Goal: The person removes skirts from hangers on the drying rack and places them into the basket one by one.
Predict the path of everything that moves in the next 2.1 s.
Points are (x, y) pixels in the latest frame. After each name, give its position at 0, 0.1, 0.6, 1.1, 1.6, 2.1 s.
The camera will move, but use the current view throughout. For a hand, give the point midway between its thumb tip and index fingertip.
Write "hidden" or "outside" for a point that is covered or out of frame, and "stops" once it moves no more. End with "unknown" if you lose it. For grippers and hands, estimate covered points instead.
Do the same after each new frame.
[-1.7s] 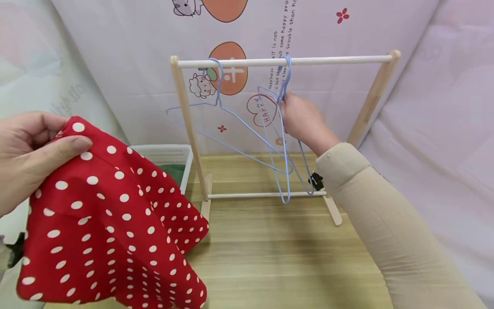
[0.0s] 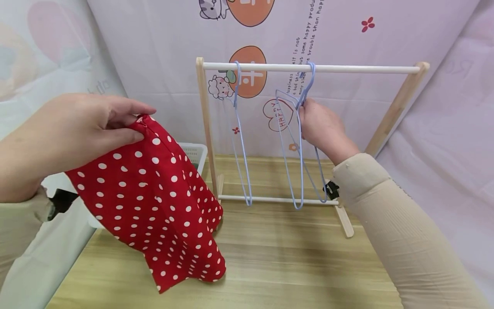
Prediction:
red polka-dot skirt: (154, 199) (154, 199) (165, 199) (158, 175) (121, 200) (107, 171)
left hand: (151, 126) (152, 127) (142, 119) (134, 91) (140, 108) (92, 62)

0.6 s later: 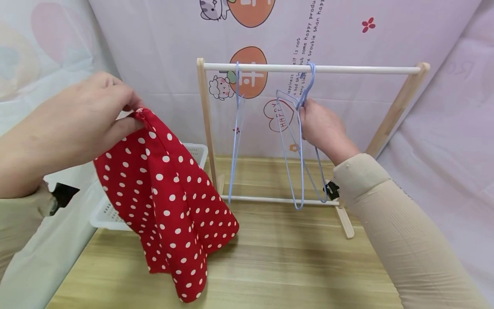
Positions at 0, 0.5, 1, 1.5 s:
red polka-dot skirt: (166, 199) (158, 175) (122, 200) (108, 171)
left hand: (143, 120) (135, 92) (141, 108) (94, 63)

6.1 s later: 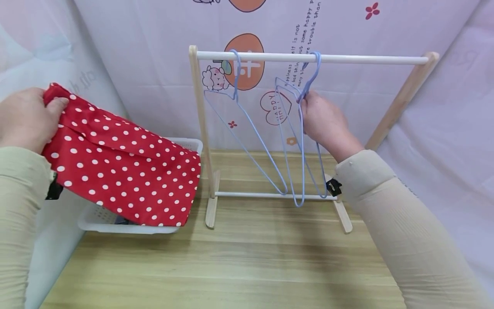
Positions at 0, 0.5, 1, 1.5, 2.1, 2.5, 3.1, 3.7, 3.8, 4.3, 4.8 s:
red polka-dot skirt: (123, 167) (131, 168) (136, 169) (143, 177) (132, 173) (131, 173) (145, 182) (162, 186) (164, 186) (168, 188) (167, 189)
left hand: (60, 104) (76, 115) (97, 117) (121, 125) (91, 124) (89, 122) (127, 133) (168, 153) (173, 157) (183, 170) (184, 177)

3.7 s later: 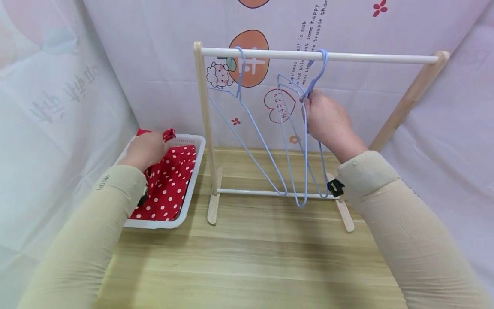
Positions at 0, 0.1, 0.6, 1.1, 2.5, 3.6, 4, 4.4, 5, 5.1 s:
left hand: (172, 149) (176, 153) (186, 167) (187, 174) (170, 170) (170, 179) (170, 176) (175, 166) (185, 152) (186, 151)

